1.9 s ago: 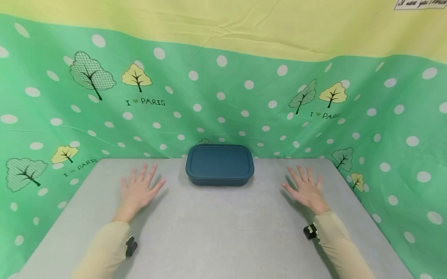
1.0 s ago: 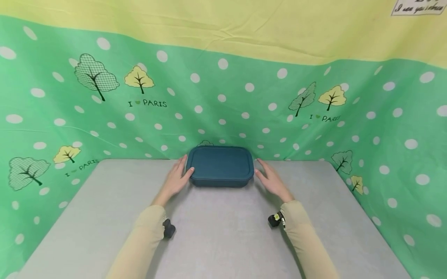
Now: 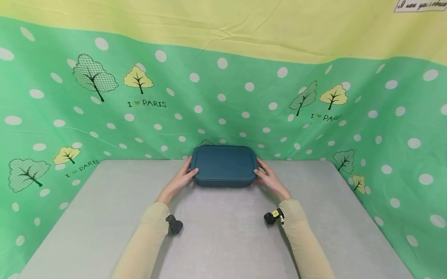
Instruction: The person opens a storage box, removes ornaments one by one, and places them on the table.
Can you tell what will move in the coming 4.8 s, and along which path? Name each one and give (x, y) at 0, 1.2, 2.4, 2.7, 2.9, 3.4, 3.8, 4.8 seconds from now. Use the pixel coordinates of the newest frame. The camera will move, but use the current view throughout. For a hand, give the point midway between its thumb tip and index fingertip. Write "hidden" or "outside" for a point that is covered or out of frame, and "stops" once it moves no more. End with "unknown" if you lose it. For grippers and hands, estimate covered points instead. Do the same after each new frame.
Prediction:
blue box lid: (223, 163) (225, 165) (224, 199) (224, 207) (225, 210) stops
left hand: (190, 163) (187, 168) (182, 197) (181, 202) (182, 205) (182, 208) (183, 195) (195, 163)
right hand: (254, 164) (257, 167) (260, 196) (260, 202) (262, 206) (259, 209) (258, 202) (244, 169)

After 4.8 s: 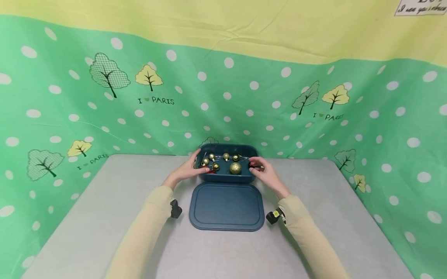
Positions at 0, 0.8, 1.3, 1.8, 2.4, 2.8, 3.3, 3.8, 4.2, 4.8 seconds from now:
large gold glitter ball ornament: (235, 168) (235, 168) (233, 166) (234, 164) (253, 166) (265, 171) (274, 174) stops
right hand: (248, 165) (232, 165) (231, 165) (232, 163) (254, 165) (265, 169) (277, 175) (276, 176) (276, 169) (252, 164)

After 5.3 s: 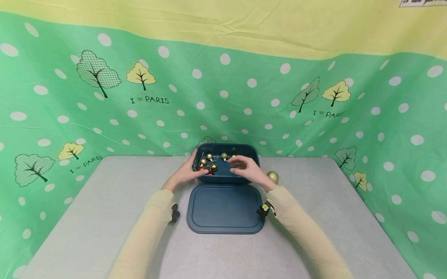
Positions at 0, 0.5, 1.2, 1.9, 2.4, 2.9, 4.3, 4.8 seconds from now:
shiny red ball ornament: (210, 173) (210, 173) (211, 172) (212, 168) (220, 163) (232, 162) (276, 173) (281, 181)
right hand: (227, 166) (214, 168) (207, 173) (208, 168) (217, 162) (230, 160) (277, 172) (281, 182)

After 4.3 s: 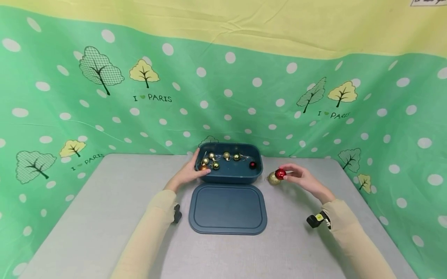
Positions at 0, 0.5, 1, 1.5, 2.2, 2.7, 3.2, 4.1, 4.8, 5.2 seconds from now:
shiny red ball ornament: (280, 174) (285, 182) (284, 188) (280, 191) (276, 189) stops
right hand: (281, 173) (285, 183) (285, 190) (281, 194) (283, 187) (276, 181) (262, 176) (238, 169) (218, 167) (209, 166)

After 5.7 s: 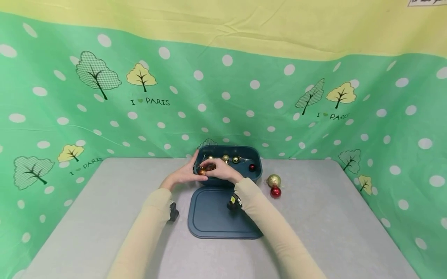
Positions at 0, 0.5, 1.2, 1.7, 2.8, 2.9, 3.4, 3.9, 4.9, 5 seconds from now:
orange ball ornament: (203, 172) (204, 171) (204, 168) (215, 164) (246, 169) (248, 171) (265, 176) (281, 182) (285, 192) (285, 192)
right hand: (199, 171) (200, 173) (203, 168) (213, 164) (245, 169) (247, 170) (265, 175) (282, 182) (286, 193) (286, 193)

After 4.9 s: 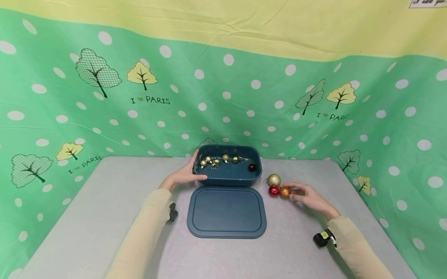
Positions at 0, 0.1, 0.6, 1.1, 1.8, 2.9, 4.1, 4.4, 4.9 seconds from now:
small dark red ball ornament: (251, 167) (251, 167) (251, 167) (251, 167) (251, 167) hidden hidden hidden (239, 161)
right hand: (286, 193) (285, 193) (289, 186) (280, 181) (264, 174) (244, 160) (236, 160) (237, 157) (232, 162)

